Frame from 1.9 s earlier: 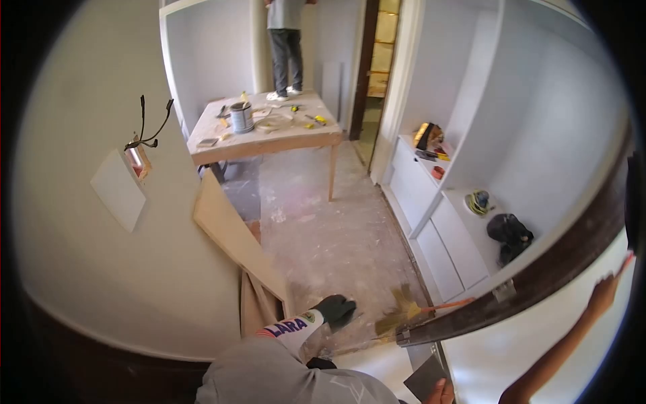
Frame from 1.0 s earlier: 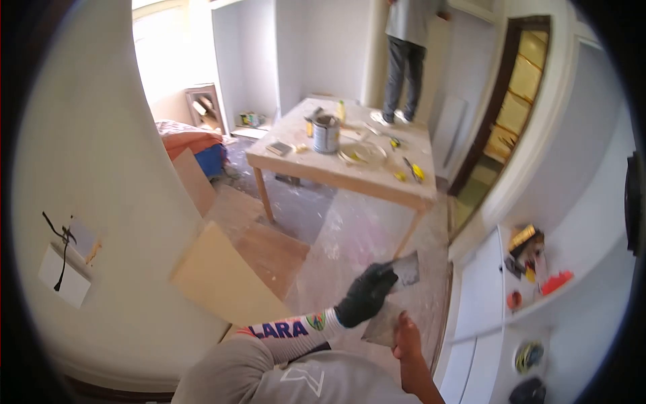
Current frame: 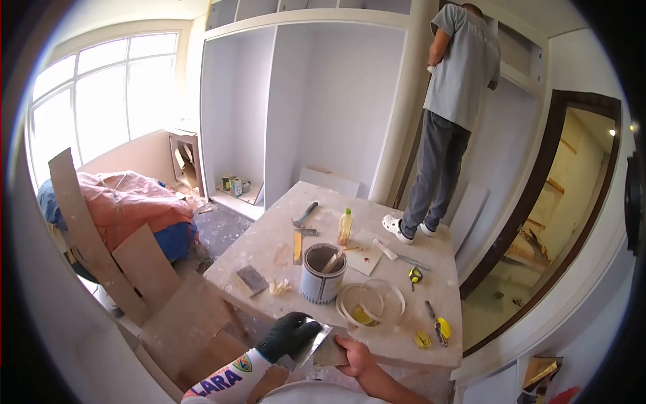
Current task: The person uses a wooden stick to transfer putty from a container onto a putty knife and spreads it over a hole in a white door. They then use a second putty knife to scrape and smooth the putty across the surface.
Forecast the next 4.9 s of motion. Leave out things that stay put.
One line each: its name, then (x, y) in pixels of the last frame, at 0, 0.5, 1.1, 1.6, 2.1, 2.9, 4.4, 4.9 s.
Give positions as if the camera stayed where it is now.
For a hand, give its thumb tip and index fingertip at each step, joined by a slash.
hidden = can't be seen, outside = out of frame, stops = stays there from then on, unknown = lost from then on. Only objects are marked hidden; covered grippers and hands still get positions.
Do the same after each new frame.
flat steel putty knife: (331, 349) (330, 255) (365, 282) (352, 268) (350, 271) (357, 272) (322, 244) (356, 283)
flat steel putty knife: (309, 343) (286, 238) (267, 250) (319, 265) (310, 265) (311, 263) (288, 251) (267, 227)
wooden stick: (332, 262) (332, 262) (332, 262) hidden hidden hidden hidden (306, 232)
left hand: (315, 327)/(307, 319) (282, 247)/(287, 235) (273, 237)/(275, 240) (337, 255)/(334, 254) (330, 261)/(330, 262) (328, 257)/(338, 258) (306, 239)/(312, 236) (287, 211)/(291, 214)
right hand: (337, 337)/(326, 336) (341, 250)/(339, 249) (377, 280)/(374, 276) (365, 266)/(354, 261) (363, 266)/(349, 268) (365, 264)/(354, 271) (342, 233)/(323, 230) (369, 277)/(365, 280)

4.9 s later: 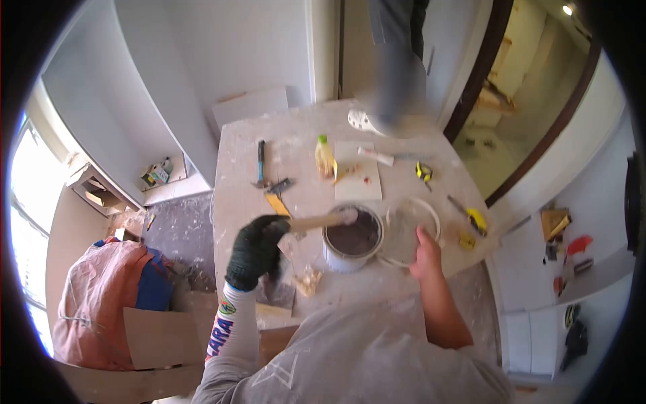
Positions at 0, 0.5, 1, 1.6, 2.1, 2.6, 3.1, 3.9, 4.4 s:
flat steel putty knife: (404, 238) (377, 219) (382, 216) (381, 220) (416, 208) (431, 222) (430, 219) (462, 255) (466, 256)
flat steel putty knife: (275, 273) (281, 282) (288, 298) (301, 305) (325, 292) (264, 259) (247, 245) (360, 155) (366, 174)
wooden stick: (315, 222) (320, 226) (332, 227) (330, 230) (335, 238) (352, 227) stops
left hand: (283, 226)/(288, 223) (290, 243)/(290, 231) (307, 257)/(309, 237) (314, 261)/(316, 240) (340, 255)/(335, 236) (267, 261)/(267, 255) (248, 251)/(244, 249) (354, 155)/(357, 151) (362, 174)/(365, 172)
right hand: (419, 227)/(408, 226) (395, 207)/(378, 203) (400, 206)/(380, 198) (404, 216)/(390, 206) (433, 204)/(419, 194) (448, 214)/(432, 208) (447, 210)/(432, 204) (480, 251)/(469, 242) (483, 254)/(471, 247)

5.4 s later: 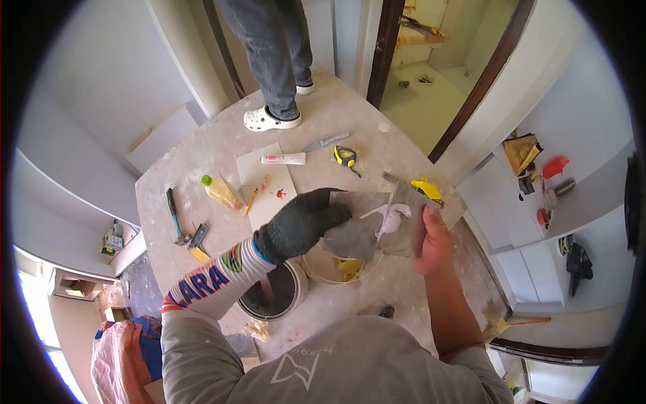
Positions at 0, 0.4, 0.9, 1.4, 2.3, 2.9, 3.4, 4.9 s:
flat steel putty knife: (406, 220) (449, 231) (510, 268) (509, 272) (504, 259) (509, 232) (471, 240) (453, 243)
flat steel putty knife: (355, 224) (436, 250) (472, 277) (505, 292) (488, 278) (478, 268) (459, 281) (444, 290)
left hand: (334, 223)/(350, 209) (417, 280)/(440, 249) (456, 299)/(471, 276) (483, 315)/(503, 297) (467, 301)/(490, 279) (457, 298)/(486, 276) (447, 305)/(474, 281) (416, 319)/(440, 291)
right hand: (433, 206)/(415, 198) (480, 226)/(464, 210) (529, 259)/(523, 249) (530, 265)/(522, 253) (524, 254)/(516, 242) (528, 233)/(515, 223) (489, 247)/(475, 230) (479, 235)/(462, 223)

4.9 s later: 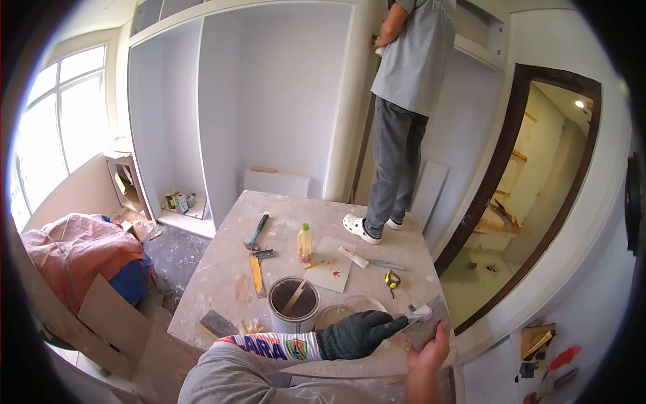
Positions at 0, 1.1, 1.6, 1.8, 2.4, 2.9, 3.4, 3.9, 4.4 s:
flat steel putty knife: (426, 322) (444, 313) (419, 375) (411, 375) (405, 368) (413, 357) outside hidden hidden
flat steel putty knife: (406, 322) (351, 262) (331, 266) (331, 267) (333, 270) (383, 285) (484, 398) hidden hidden
left hand: (380, 339)/(403, 317) (346, 265)/(354, 261) (324, 264)/(327, 264) (324, 265)/(328, 266) (326, 270)/(330, 270) (376, 283)/(381, 281) (466, 397)/(483, 403) unknown
right hand: (445, 322)/(437, 313) (461, 316)/(457, 307) (438, 372)/(435, 364) (431, 372)/(427, 366) (422, 370)/(417, 366) (428, 359)/(422, 353) outside unknown

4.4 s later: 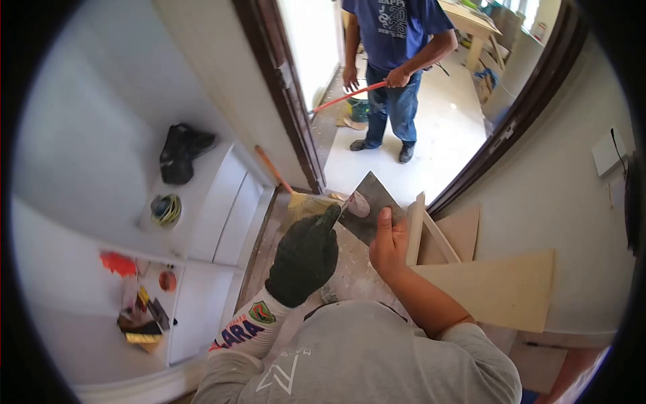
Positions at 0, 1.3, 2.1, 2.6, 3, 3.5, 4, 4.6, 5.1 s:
flat steel putty knife: (370, 208) (449, 64) (460, 50) (482, 55) (481, 55) (471, 38) (493, 43) (508, 55) (484, 30)
flat steel putty knife: (341, 209) (431, 67) (450, 38) (468, 41) (467, 34) (462, 33) (487, 37) (503, 44) (470, 18)
left hand: (337, 241)/(344, 213) (425, 76)/(436, 66) (451, 34)/(447, 34) (473, 38)/(470, 39) (461, 35)/(464, 31) (457, 36)/(460, 30) (486, 41)/(487, 36) (499, 44)/(502, 42) (468, 19)/(472, 18)
right hand: (385, 213)/(378, 197) (456, 64)/(449, 62) (469, 46)/(460, 45) (491, 55)/(484, 51) (491, 56)/(488, 55) (476, 40)/(474, 38) (496, 45)/(494, 43) (512, 56)/(510, 56) (490, 30)/(487, 30)

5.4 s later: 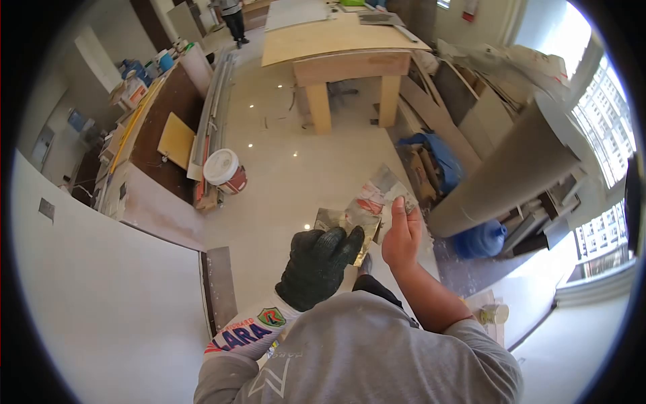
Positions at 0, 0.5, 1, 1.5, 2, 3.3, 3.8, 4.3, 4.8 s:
flat steel putty knife: (382, 203) (283, 113) (249, 76) (246, 45) (245, 27) (250, 13) (251, 11) (255, 4) outside
flat steel putty knife: (343, 234) (247, 95) (232, 90) (230, 44) (229, 30) (243, 11) (243, 7) (246, 5) outside
left hand: (338, 256)/(358, 231) (244, 96)/(243, 87) (232, 84)/(233, 87) (228, 48)/(229, 43) (226, 34)/(227, 29) (240, 15)/(242, 11) (240, 10)/(243, 7) (243, 8)/(246, 5) (254, 2)/outside
right hand: (397, 200)/(389, 190) (291, 102)/(285, 108) (254, 67)/(246, 72) (251, 39)/(250, 41) (248, 24)/(249, 24) (251, 12)/(251, 13) (254, 9)/(253, 10) (258, 2)/(258, 3) outside

